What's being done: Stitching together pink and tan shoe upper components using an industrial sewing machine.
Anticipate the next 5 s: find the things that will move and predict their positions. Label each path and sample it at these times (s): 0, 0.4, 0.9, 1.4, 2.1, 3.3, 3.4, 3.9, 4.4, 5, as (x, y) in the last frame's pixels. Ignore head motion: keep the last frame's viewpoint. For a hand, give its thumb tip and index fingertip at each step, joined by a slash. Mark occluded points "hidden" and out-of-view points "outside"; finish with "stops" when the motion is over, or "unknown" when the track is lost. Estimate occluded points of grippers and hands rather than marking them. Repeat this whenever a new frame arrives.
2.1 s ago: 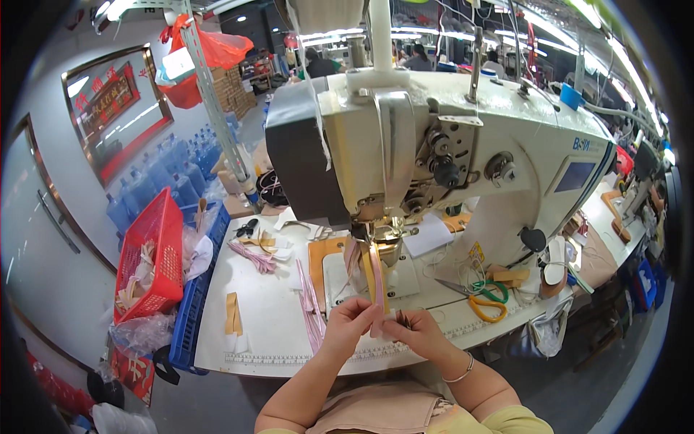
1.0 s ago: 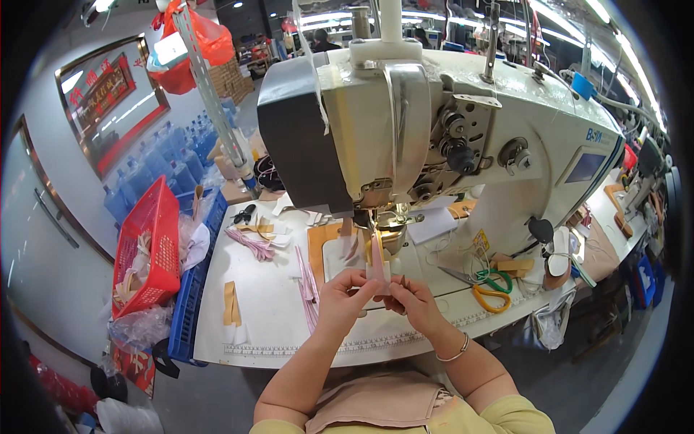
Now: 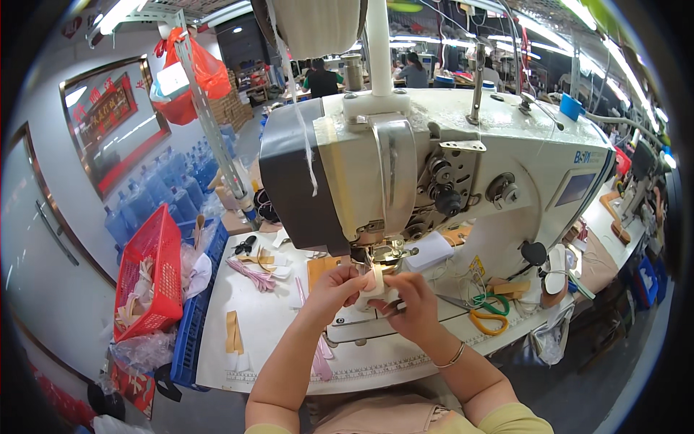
chain of stitched pink and tan strips: (367, 278) (363, 269) (363, 268) (331, 262) (312, 279) (363, 331) (373, 336) (372, 331) (377, 312) (363, 327)
small dark thread snips: hidden hidden hidden hidden hidden hidden hidden (397, 288) (398, 316) (396, 288)
left hand: (365, 277)/(359, 285) (360, 263)/(362, 266) (354, 256)/(358, 261) (353, 261)/(352, 265) (354, 264)/(359, 274) (368, 279)/(366, 288) (376, 285)/(373, 295) (374, 273)/(373, 281) (377, 301)/(373, 301) (368, 285)/(366, 280)
right hand: (383, 296)/(389, 282) (387, 287)/(378, 274) (386, 284)/(379, 270) (386, 282)/(380, 270) (390, 282)/(382, 267) (377, 306)/(372, 309) (381, 308)/(373, 311) (384, 289)/(373, 299) (384, 322)/(379, 321) (380, 285)/(374, 294)

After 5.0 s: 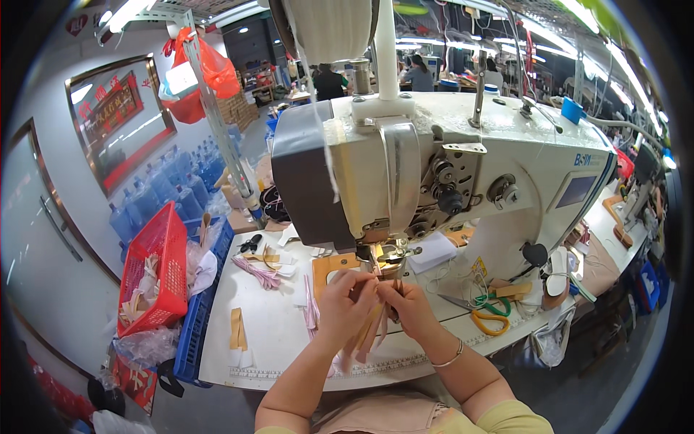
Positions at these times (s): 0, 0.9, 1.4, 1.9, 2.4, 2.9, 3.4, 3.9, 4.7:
chain of stitched pink and tan strips: (365, 325) (345, 285) stops
small dark thread snips: (398, 288) (350, 344) (337, 333) (348, 341) (376, 337) (389, 326) (403, 324) (398, 292) (399, 300)
tan strip with white end: (239, 329) (239, 329) (238, 329) (288, 324) (346, 314) (362, 318) (369, 314) (379, 301) (376, 290)
pink strip: hidden hidden (318, 329) (314, 321) (364, 326) (368, 330) (374, 318) (388, 318) (386, 307)
left hand: (371, 284)/(369, 280) (308, 282)/(302, 257) (233, 318)/(229, 314) (291, 310)/(294, 294) (349, 318)/(357, 304) (351, 316)/(368, 303) (371, 312)/(383, 302) (372, 274)/(373, 292) (382, 286)/(379, 301)
right hand: (383, 284)/(377, 294) (348, 346)/(347, 338) (340, 338)/(339, 332) (344, 343)/(335, 322) (361, 340)/(365, 328) (369, 331)/(369, 328) (381, 320)/(385, 308) (377, 295)/(382, 303) (385, 300)/(383, 306)

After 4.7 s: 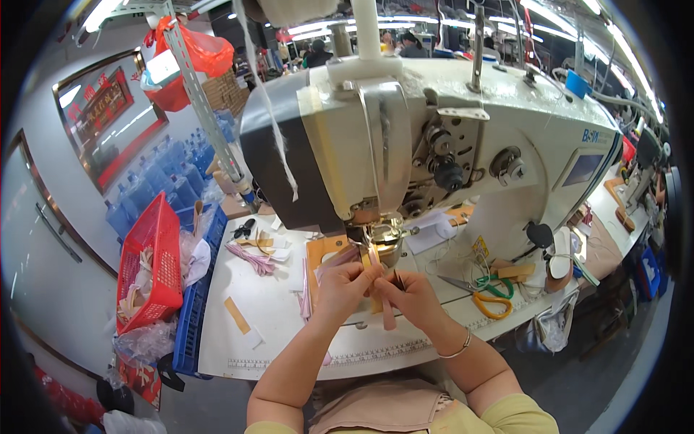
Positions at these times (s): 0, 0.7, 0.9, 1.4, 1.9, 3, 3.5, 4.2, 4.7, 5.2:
chain of stitched pink and tan strips: (338, 258) (338, 258) (338, 258) (338, 258) (338, 258) (338, 258) (318, 241) (309, 267) (311, 271) (321, 271)
small dark thread snips: (397, 281) (409, 313) (407, 313) (410, 318) (402, 286) hidden hidden hidden (379, 287) (372, 282)
tan strip with white end: (371, 271) (369, 276) (369, 277) (370, 279) (366, 265) (358, 249) (359, 250) hidden hidden hidden
pink strip: (383, 289) (378, 282) (377, 282) (379, 284) (375, 268) (363, 249) (362, 250) hidden hidden hidden
bunch of pink strips: (306, 298) (306, 298) (306, 298) (306, 298) (306, 298) (306, 298) (306, 298) (306, 298) (307, 322) (257, 304)
left hand: (378, 266)/(376, 282) (377, 313)/(379, 310) (376, 312)/(382, 312) (378, 311)/(387, 313) (369, 279)/(376, 283) (355, 240)/(362, 244) (352, 238)/(355, 244) (351, 243)/(356, 254) (343, 334)/(340, 331) (302, 232)/(306, 233)
right hand: (381, 282)/(380, 288) (390, 318)/(394, 317) (386, 320)/(391, 320) (389, 328)/(397, 334) (378, 296)/(388, 304) (381, 266)/(374, 254) (381, 268)/(377, 254) (387, 266)/(381, 250) (362, 285)/(363, 270) (355, 290)/(347, 258)

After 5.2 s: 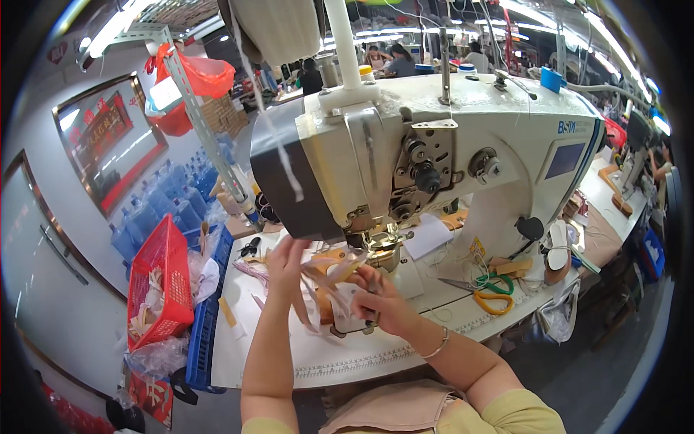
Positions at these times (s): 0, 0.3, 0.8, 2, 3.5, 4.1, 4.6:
chain of stitched pink and tan strips: (323, 282) (352, 297) (356, 310) (371, 320) (358, 315) (347, 269) (342, 279)
small dark thread snips: (372, 289) (429, 301) hidden (404, 290) (395, 278) hidden hidden
bunch of pink strips: (260, 304) (260, 304) (260, 304) (260, 304) (260, 304) (252, 309) (279, 327)
left hand: (303, 247)/(307, 248) (350, 259)/(357, 262) (359, 257)/(362, 263) (374, 276)/(373, 281) (359, 266)/(357, 262) (298, 302)/(281, 289) (232, 316)/(224, 313)
right hand: (356, 297)/(347, 268) (415, 306)/(405, 289) (607, 136)/(603, 136) (385, 297)/(381, 300) (371, 280)/(367, 283) (336, 305)/(322, 295) (330, 334)/(319, 328)

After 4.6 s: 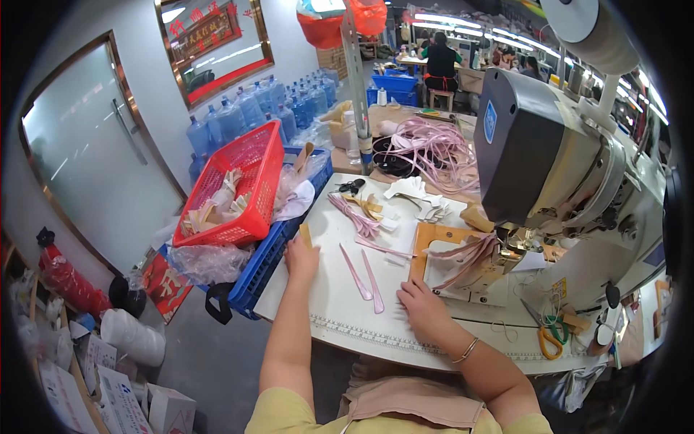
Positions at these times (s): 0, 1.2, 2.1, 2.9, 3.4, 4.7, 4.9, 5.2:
small dark thread snips: hidden hidden (491, 310) (495, 297) (490, 303) (515, 273) (516, 273) (510, 285)
tan strip with white end: (306, 235) hidden (465, 316) (467, 306) (463, 310) (489, 283) (491, 283) (495, 273)
pink strip: (384, 250) (417, 314) (469, 323) (470, 319) (465, 321) (490, 291) stops
left hand: (312, 246)/(304, 240) (401, 323)/(407, 320) (457, 312)/(469, 306) (457, 330)/(467, 324) (453, 335)/(461, 330) (493, 251)/(486, 257) (494, 251)/(488, 257) (484, 270)/(478, 275)
right hand: (410, 307)/(403, 296) (424, 321)/(424, 316) (473, 303)/(474, 302) (473, 296)/(482, 286) (471, 302)/(474, 296) (497, 267)/(505, 273) (498, 267)/(505, 272) (491, 283)/(495, 282)

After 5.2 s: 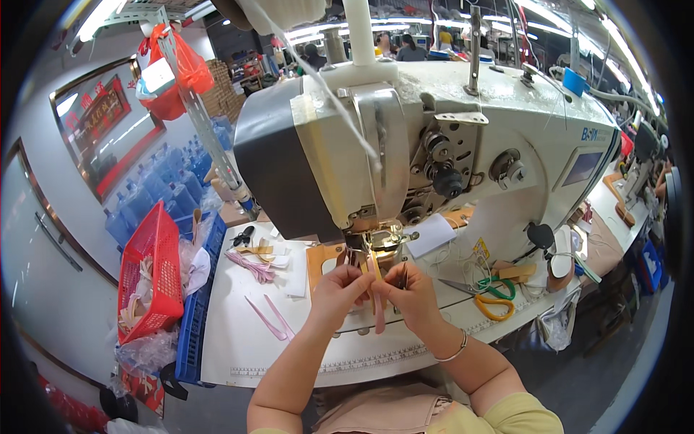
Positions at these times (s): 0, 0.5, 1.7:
small dark thread snips: (402, 278) (411, 321) (399, 280)
tan strip with white end: (374, 277) (378, 277) (374, 262)
pink strip: (378, 293) (375, 282) (367, 262)
left hand: (368, 275)/(367, 281) (381, 310)/(380, 314) (363, 261)/(360, 273)
right hand: (379, 285)/(385, 282) (396, 320)/(389, 323) (377, 275)/(387, 271)

